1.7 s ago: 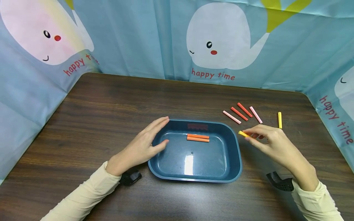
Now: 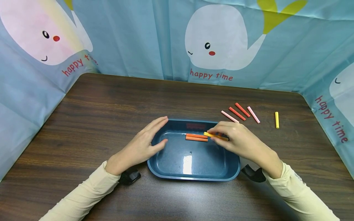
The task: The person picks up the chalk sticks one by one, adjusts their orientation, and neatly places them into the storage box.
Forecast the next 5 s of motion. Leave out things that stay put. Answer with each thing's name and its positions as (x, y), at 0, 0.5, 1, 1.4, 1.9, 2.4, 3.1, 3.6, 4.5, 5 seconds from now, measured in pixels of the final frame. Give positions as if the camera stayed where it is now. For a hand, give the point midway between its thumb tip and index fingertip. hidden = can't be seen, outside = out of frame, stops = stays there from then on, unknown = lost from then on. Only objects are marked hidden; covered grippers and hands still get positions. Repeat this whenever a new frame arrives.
yellow chalk stick: (215, 136) (208, 139) (202, 141) (200, 142) stops
right hand: (206, 138) (198, 139) (194, 142) (192, 143) (191, 144) (189, 144) (191, 143) (194, 142) (206, 135) (217, 130)

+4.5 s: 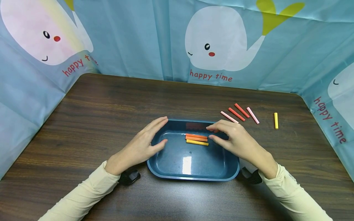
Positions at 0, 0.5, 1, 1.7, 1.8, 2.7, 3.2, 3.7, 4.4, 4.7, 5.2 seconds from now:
right hand: (205, 135) (217, 130) (227, 127) (245, 123) (248, 122) (261, 118) (268, 117) (271, 119) (274, 122) (274, 123) (270, 122)

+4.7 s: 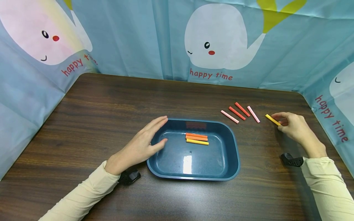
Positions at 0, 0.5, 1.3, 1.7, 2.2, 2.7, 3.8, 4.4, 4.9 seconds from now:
yellow chalk stick: (273, 120) (272, 122) (271, 121) (267, 120) (256, 119) (245, 122) (222, 132) (212, 137) (203, 141)
right hand: (274, 122) (271, 121) (269, 122) (265, 122) (255, 122) (243, 125) (219, 134) (208, 139) (199, 144)

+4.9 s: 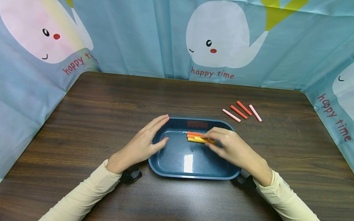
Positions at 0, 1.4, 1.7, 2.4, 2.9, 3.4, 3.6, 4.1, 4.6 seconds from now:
right hand: (201, 143) (194, 146) (195, 146) (196, 147) (196, 146) (204, 138) (208, 135) (222, 127) (237, 119)

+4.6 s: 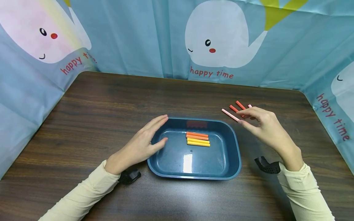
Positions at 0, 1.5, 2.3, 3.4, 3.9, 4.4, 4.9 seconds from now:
pink chalk stick: (251, 107) (254, 112) (257, 115) (247, 115) (243, 118) (239, 120) (233, 123)
right hand: (237, 119) (250, 112) (256, 115) (246, 118) (241, 119) (237, 121) (232, 125)

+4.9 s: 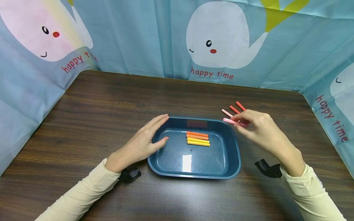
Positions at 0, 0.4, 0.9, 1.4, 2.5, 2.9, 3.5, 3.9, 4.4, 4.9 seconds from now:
pink chalk stick: (234, 122) (228, 127) (220, 132) (211, 137) (199, 144) stops
right hand: (232, 125) (225, 129) (215, 134) (206, 139) (194, 146) (192, 148) (192, 148) (193, 148) (197, 144) (205, 138)

